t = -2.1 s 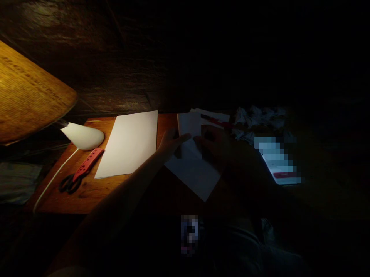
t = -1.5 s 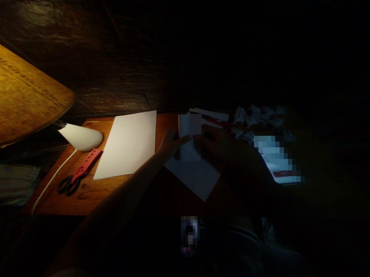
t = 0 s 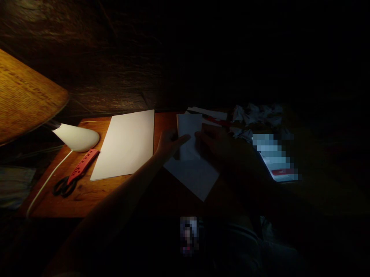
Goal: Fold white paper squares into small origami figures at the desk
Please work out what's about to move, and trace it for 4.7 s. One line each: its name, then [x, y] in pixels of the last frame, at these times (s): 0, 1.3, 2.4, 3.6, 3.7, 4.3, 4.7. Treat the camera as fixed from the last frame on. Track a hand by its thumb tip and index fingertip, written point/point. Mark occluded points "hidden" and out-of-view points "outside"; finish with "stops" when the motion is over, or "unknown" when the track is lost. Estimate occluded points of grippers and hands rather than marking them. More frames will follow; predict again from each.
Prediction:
folded white paper: [190, 136] [192, 136] [202, 134] [205, 129] stops
left hand: [191, 136]/[183, 140] [187, 130]/[175, 142] [193, 137]/[185, 145] [196, 138]/[186, 145] stops
right hand: [193, 131]/[200, 139] [194, 130]/[200, 138] [197, 129]/[201, 132] [203, 123]/[206, 124] stops

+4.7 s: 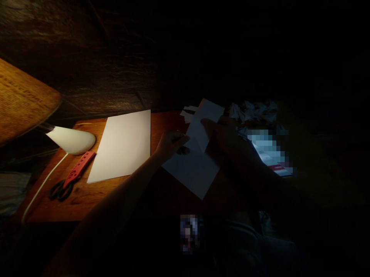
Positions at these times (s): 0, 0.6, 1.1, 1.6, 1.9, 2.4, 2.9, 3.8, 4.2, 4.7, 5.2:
folded white paper: [203, 127] [190, 149] [190, 150] stops
left hand: [193, 136]/[185, 144] [184, 130]/[174, 143] [182, 127]/[174, 141] [188, 136]/[180, 145] [183, 138]/[185, 138] [189, 151]/[189, 147] [188, 150]/[188, 145] [187, 149]/[184, 146] [186, 150]/[187, 149] [185, 156]/[179, 158] [183, 163]/[176, 165]
right hand: [200, 121]/[203, 123] [185, 144]/[187, 141] [185, 145]/[185, 143] [190, 132]/[194, 134] [198, 133]/[199, 131] [193, 134]/[192, 135] [191, 135]/[190, 135] [189, 135]/[190, 134] [185, 136]/[189, 135] [190, 136]/[191, 135] [192, 136]/[191, 137]

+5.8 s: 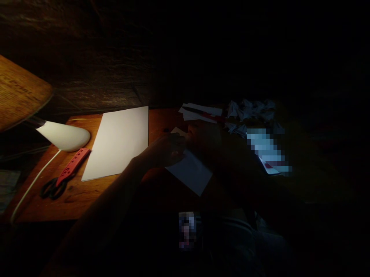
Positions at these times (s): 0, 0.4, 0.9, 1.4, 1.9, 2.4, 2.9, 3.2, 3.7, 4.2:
left hand: [183, 154]/[178, 157] [182, 151]/[179, 141] [183, 152]/[184, 132] [181, 152]/[182, 129] [179, 151]/[184, 130] [182, 152]/[182, 129] [182, 152]/[182, 130] [183, 153]/[182, 131] [183, 152]/[183, 137] [183, 152]/[183, 140]
right hand: [187, 132]/[189, 133] [186, 132]/[189, 131] [190, 131]/[189, 131] [187, 138]/[188, 132] [191, 139]/[190, 138] [191, 132]/[189, 133] [193, 129]/[190, 130] [193, 128]/[191, 129] [195, 127]/[191, 128] [195, 125]/[192, 126]

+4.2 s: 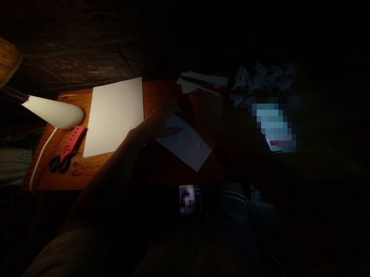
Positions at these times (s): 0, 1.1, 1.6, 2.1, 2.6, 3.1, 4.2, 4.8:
left hand: [181, 130]/[182, 117] [181, 130]/[185, 120] [182, 131]/[184, 124] [182, 122]/[185, 123] [178, 129]/[183, 126] [178, 136]/[184, 125] [189, 136]/[190, 116] [188, 134]/[192, 109]
right hand: [195, 99]/[191, 101] [193, 99]/[191, 99] [187, 103]/[190, 101] [187, 102]/[190, 101] [187, 102]/[190, 101] [187, 104]/[189, 100] [202, 91]/[198, 96] [194, 106]/[196, 101]

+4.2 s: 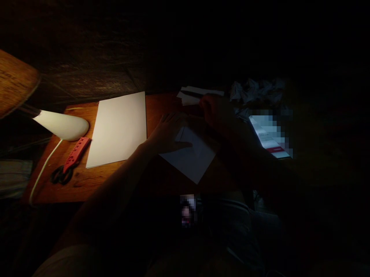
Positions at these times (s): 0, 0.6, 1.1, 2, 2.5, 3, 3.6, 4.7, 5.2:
folded white paper: [190, 137] [190, 136] [188, 113] [183, 110] [184, 110] [181, 117] [182, 120] [179, 124] [178, 123]
left hand: [190, 145]/[190, 126] [189, 143]/[192, 119] [175, 111]/[167, 103] [175, 113]/[172, 112] [172, 112]/[171, 110] [169, 110]/[170, 110] [183, 120]/[175, 116] [180, 116]/[173, 118] [180, 117]/[173, 118]
right hand: [201, 103]/[198, 107] [194, 117]/[196, 112] [198, 99]/[199, 100] [188, 111]/[196, 109] [188, 109]/[194, 106] unknown

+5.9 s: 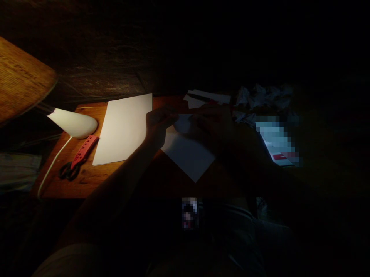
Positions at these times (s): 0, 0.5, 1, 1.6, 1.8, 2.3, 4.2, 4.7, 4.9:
folded white paper: [184, 125] [185, 126] [186, 126] [187, 138] [188, 133] [191, 139] [188, 120] stops
left hand: [180, 113]/[173, 121] [180, 112]/[172, 120] [187, 120]/[180, 122] [188, 125]/[178, 130] [187, 121]/[181, 127] [190, 126]/[184, 132] unknown
right hand: [189, 115]/[191, 123] [187, 119]/[191, 123] [186, 119]/[191, 125] [187, 125]/[193, 129] [189, 120]/[195, 125] [190, 122]/[193, 126] [190, 116]/[194, 123] stops

